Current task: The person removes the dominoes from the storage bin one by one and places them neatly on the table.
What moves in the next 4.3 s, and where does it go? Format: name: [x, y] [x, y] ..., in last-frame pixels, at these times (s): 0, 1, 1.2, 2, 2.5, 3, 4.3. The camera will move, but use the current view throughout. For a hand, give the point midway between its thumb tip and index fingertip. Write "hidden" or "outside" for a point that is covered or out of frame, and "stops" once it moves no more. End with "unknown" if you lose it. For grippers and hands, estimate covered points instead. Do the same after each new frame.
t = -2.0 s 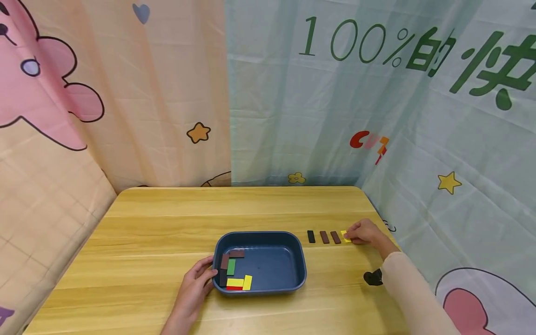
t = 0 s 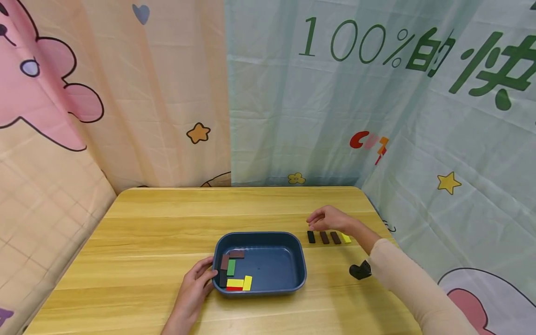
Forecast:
yellow domino: [247, 283] [247, 283] [247, 283] [247, 283] [247, 283] [247, 285] [248, 268]
right hand: [308, 226] [280, 231] [275, 234] [251, 249] [243, 269] [244, 283] [250, 269]

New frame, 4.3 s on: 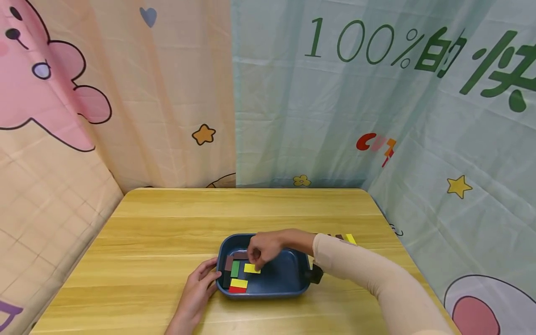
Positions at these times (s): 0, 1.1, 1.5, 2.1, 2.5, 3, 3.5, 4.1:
yellow domino: [251, 269] [275, 241] [290, 235] [312, 244] [322, 256] stops
right hand: [254, 270] [278, 248] [293, 242] [314, 251] [323, 263] [322, 267] [322, 267] [324, 258]

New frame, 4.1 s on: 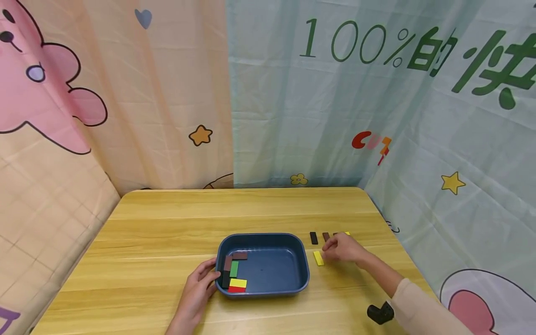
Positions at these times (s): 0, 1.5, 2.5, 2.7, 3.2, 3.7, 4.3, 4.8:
yellow domino: [238, 283] [238, 283] [238, 283] [238, 283] [237, 283] [238, 271] [247, 254] [264, 242]
right hand: [322, 256] [267, 243] [237, 272] [239, 278] [237, 286] [239, 274] [246, 258] [264, 246]

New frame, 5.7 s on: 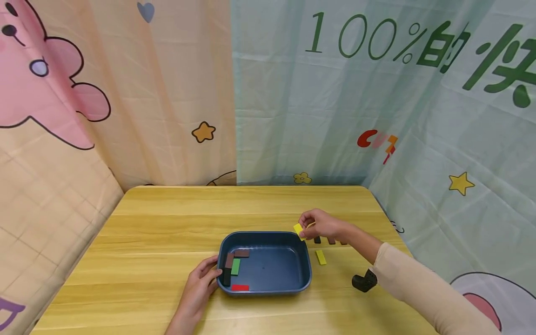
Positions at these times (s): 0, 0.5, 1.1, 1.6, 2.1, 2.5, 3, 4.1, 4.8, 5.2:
yellow domino: [300, 232] [317, 233] [332, 251] [332, 254] stops
right hand: [299, 233] [318, 236] [332, 252] [332, 257] [334, 259] [335, 255] [323, 242] [278, 235] [244, 248] [238, 252]

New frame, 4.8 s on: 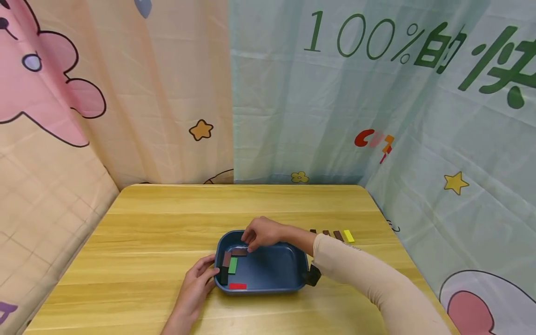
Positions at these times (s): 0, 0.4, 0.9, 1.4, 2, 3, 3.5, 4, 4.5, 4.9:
brown domino: [239, 252] [239, 252] [237, 253] [239, 258] [238, 254] [270, 235] [297, 233] [319, 236] [332, 241] [341, 248]
right hand: [242, 247] [236, 251] [235, 256] [238, 263] [239, 257] [269, 239] [296, 236] [318, 238] [331, 243] [340, 252]

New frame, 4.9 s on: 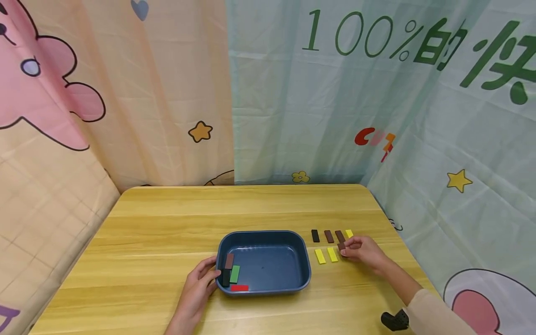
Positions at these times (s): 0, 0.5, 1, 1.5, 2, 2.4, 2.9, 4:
right hand: [341, 252] [345, 257] [347, 257] [346, 248] [323, 240] [305, 237] [283, 237] [236, 271]

